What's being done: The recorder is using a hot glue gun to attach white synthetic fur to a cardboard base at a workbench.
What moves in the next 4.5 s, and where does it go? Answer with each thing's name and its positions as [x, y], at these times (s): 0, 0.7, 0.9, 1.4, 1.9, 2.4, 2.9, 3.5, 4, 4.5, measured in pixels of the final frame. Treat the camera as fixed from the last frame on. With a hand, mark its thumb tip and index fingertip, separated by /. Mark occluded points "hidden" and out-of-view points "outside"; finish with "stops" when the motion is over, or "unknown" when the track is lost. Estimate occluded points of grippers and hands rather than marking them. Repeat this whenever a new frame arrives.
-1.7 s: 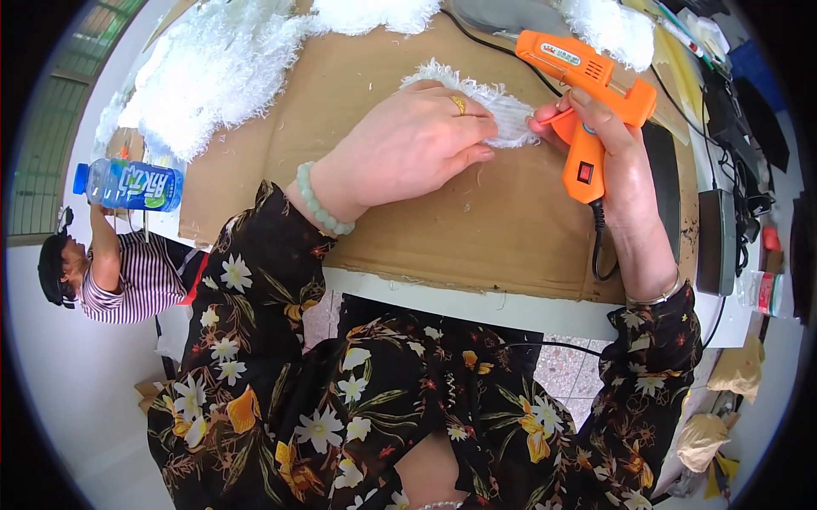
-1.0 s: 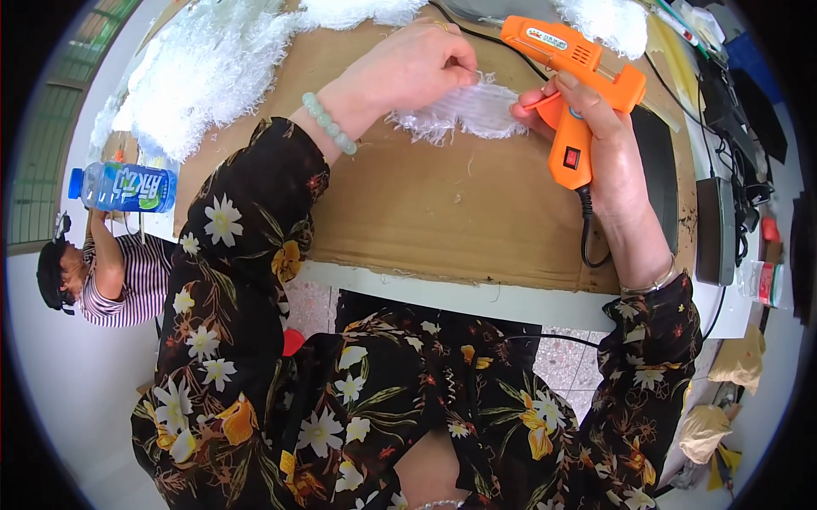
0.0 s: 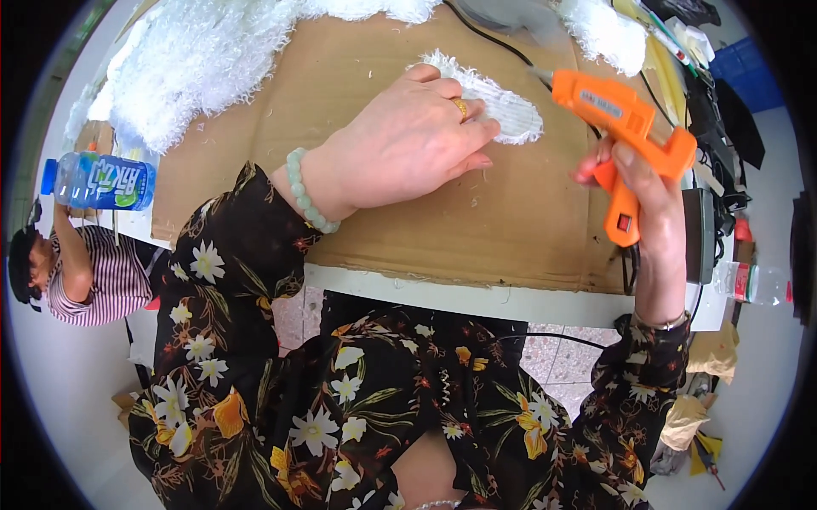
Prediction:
orange hot glue gun: [629, 138] [577, 121] [578, 123] [596, 132] [620, 144] [607, 136] [589, 121] [591, 129] [629, 136] [603, 98]
right hand: [626, 141]/[601, 146] [558, 125]/[552, 126] [558, 125]/[554, 130] [578, 139]/[579, 144] [602, 153]/[605, 159] [585, 148]/[593, 155] [565, 129]/[573, 135] [570, 136]/[577, 144] [612, 138]/[611, 146] [605, 83]/[577, 89]

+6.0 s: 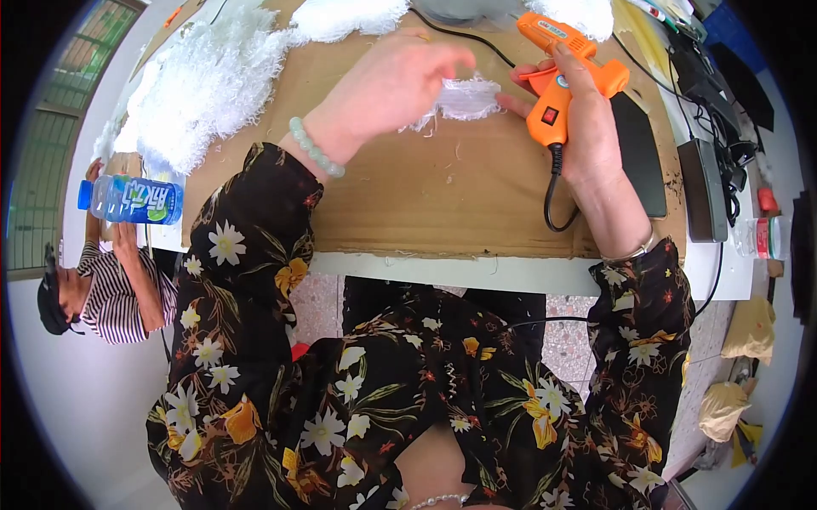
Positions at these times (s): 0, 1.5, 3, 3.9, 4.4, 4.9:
orange hot glue gun: [564, 71] [585, 107] [570, 121] [536, 105] [545, 89] [526, 89]
small white fur piece: [460, 99] [468, 101] [464, 92] [434, 89] stops
left hand: [433, 74]/[468, 68] [449, 101]/[476, 72] [442, 97]/[457, 63] [409, 59]/[422, 51] stops
right hand: [563, 51]/[540, 63] [562, 115]/[562, 118] [551, 136]/[562, 142] [515, 120]/[526, 122] [529, 103]/[544, 113] [506, 105]/[520, 111]

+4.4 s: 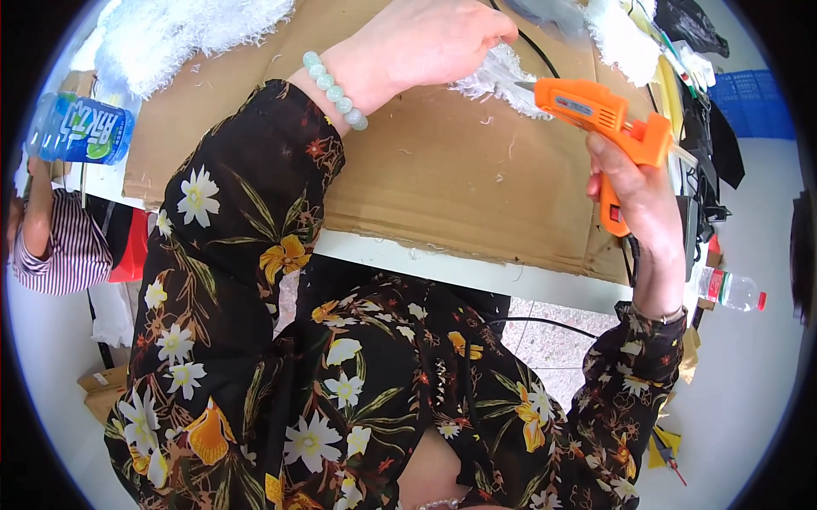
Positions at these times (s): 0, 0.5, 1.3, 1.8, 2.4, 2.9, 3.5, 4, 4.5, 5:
orange hot glue gun: [609, 129] [591, 120] [671, 129] [642, 116] [648, 77] [647, 87] [620, 67] [630, 68] [617, 69] [603, 60]
small white fur piece: [498, 79] [496, 75] [517, 83] [543, 96] [527, 77] [535, 77] [537, 62] [523, 78] [522, 68] [524, 60]
left hand: [489, 35]/[497, 35] [490, 38]/[501, 35] [501, 45]/[504, 36] [516, 77]/[525, 82] [501, 53]/[503, 50] [508, 81]/[525, 73] [521, 49]/[521, 45] [513, 83]/[533, 63] [510, 74]/[517, 59] [491, 39]/[516, 28]
right hand: [593, 136]/[594, 146] [571, 127]/[571, 133] [681, 128]/[656, 140] [650, 103]/[623, 109] [650, 59]/[619, 65] [643, 59]/[621, 60] [621, 50]/[587, 57] [632, 52]/[595, 57] [612, 44]/[584, 57] [593, 38]/[572, 41]

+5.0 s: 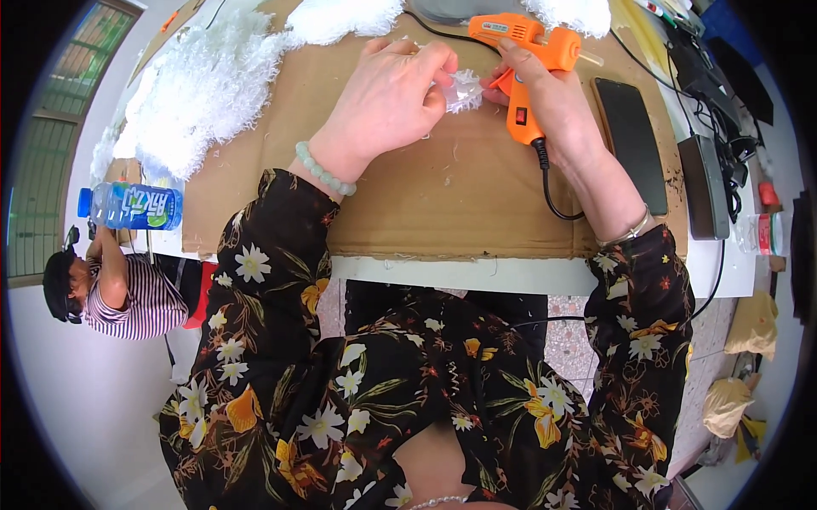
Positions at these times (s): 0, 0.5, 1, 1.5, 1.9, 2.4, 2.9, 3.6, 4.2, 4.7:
orange hot glue gun: [526, 59] [524, 51] [539, 45] [514, 64] [515, 61] [519, 60] [510, 58] [511, 55] [506, 57] [513, 55]
small white fur piece: [461, 91] [462, 93] [470, 96] [455, 101] [472, 107] [459, 92] [450, 99] [449, 91] [414, 80] [417, 70]
left hand: [431, 84]/[443, 67] [444, 87]/[456, 75] [473, 106]/[465, 82] [456, 115]/[451, 88] [459, 111]/[457, 103] [447, 85]/[436, 87] [455, 105]/[455, 90] [438, 80]/[434, 81] [369, 38]/[361, 33] [458, 167]/[457, 122]
right hand: [504, 46]/[498, 55] [506, 36]/[496, 54] [529, 28]/[508, 38] [495, 49]/[484, 62] [499, 45]/[485, 62] [498, 45]/[490, 59] [491, 43]/[477, 61] [490, 37]/[475, 54] [489, 42]/[475, 63] [496, 42]/[481, 54]

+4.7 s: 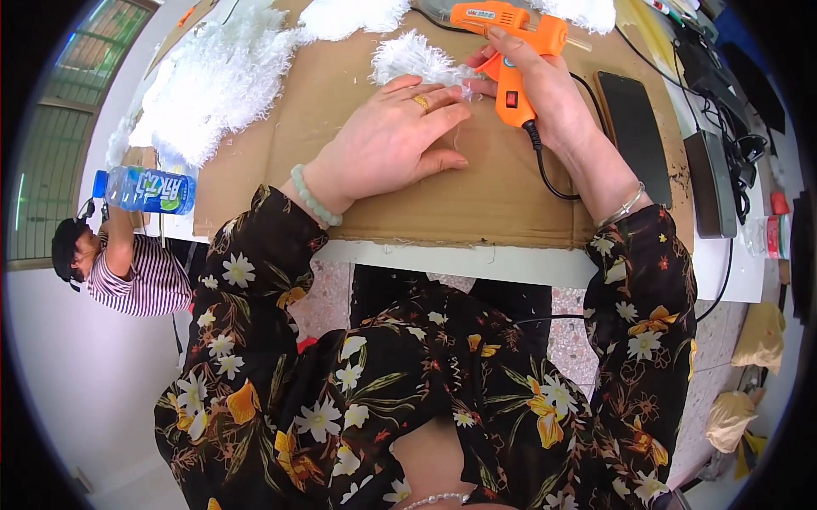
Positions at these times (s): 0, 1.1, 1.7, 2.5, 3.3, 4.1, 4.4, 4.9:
orange hot glue gun: [513, 46] [518, 28] [501, 34] [543, 12] [503, 51] [496, 47] [550, 29] [496, 51]
small white fur piece: [421, 64] [423, 63] [420, 65] [435, 64] [435, 70] [427, 63] [446, 81] [436, 72]
left hand: [462, 157]/[460, 112] [456, 124]/[457, 103] [469, 140]/[469, 115] [485, 140]/[479, 119] [449, 123]/[440, 110] [461, 120]/[452, 114] [425, 67]/[433, 59] [417, 86]/[422, 66]
right hand: [496, 33]/[483, 47] [509, 15]/[489, 29] [491, 24]/[476, 37] [533, 5]/[511, 12] [487, 43]/[478, 56] [481, 37]/[472, 54] [542, 7]/[520, 13] [486, 42]/[472, 59]

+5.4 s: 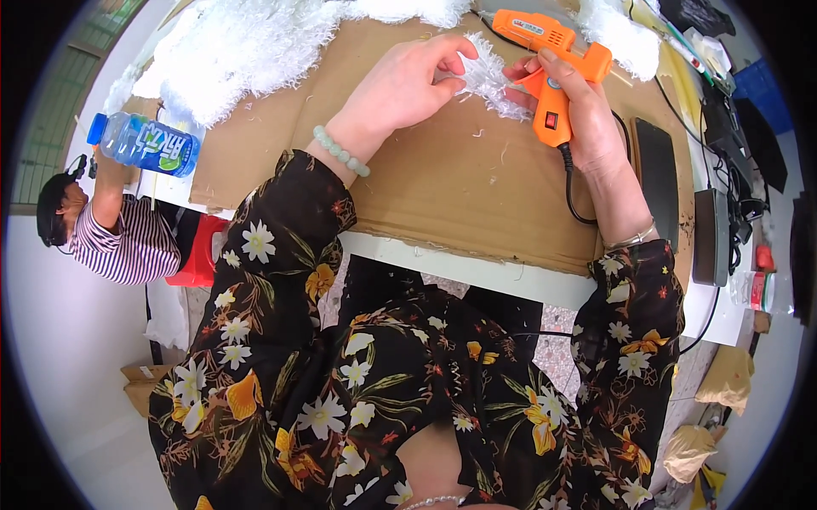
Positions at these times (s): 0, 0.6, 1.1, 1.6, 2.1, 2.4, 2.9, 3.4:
orange hot glue gun: [554, 64] [538, 54] [536, 58] [569, 58] [554, 61] [557, 64] [555, 61] [564, 63]
small white fur piece: [485, 76] [474, 70] [468, 69] [479, 75] [468, 71] [482, 80] [475, 74] [483, 76]
left hand: [455, 77]/[467, 53] [460, 74]/[462, 49] [445, 84]/[438, 76] [452, 46]/[459, 41] [425, 32]/[463, 17] [442, 45]/[477, 37] [420, 33]/[451, 18] [447, 51]/[455, 30]
right hand: [550, 52]/[527, 65] [531, 39]/[511, 54] [526, 45]/[509, 60] [565, 43]/[543, 41] [549, 47]/[530, 48] [552, 50]/[533, 55] [550, 48]/[530, 55] [554, 47]/[539, 56]

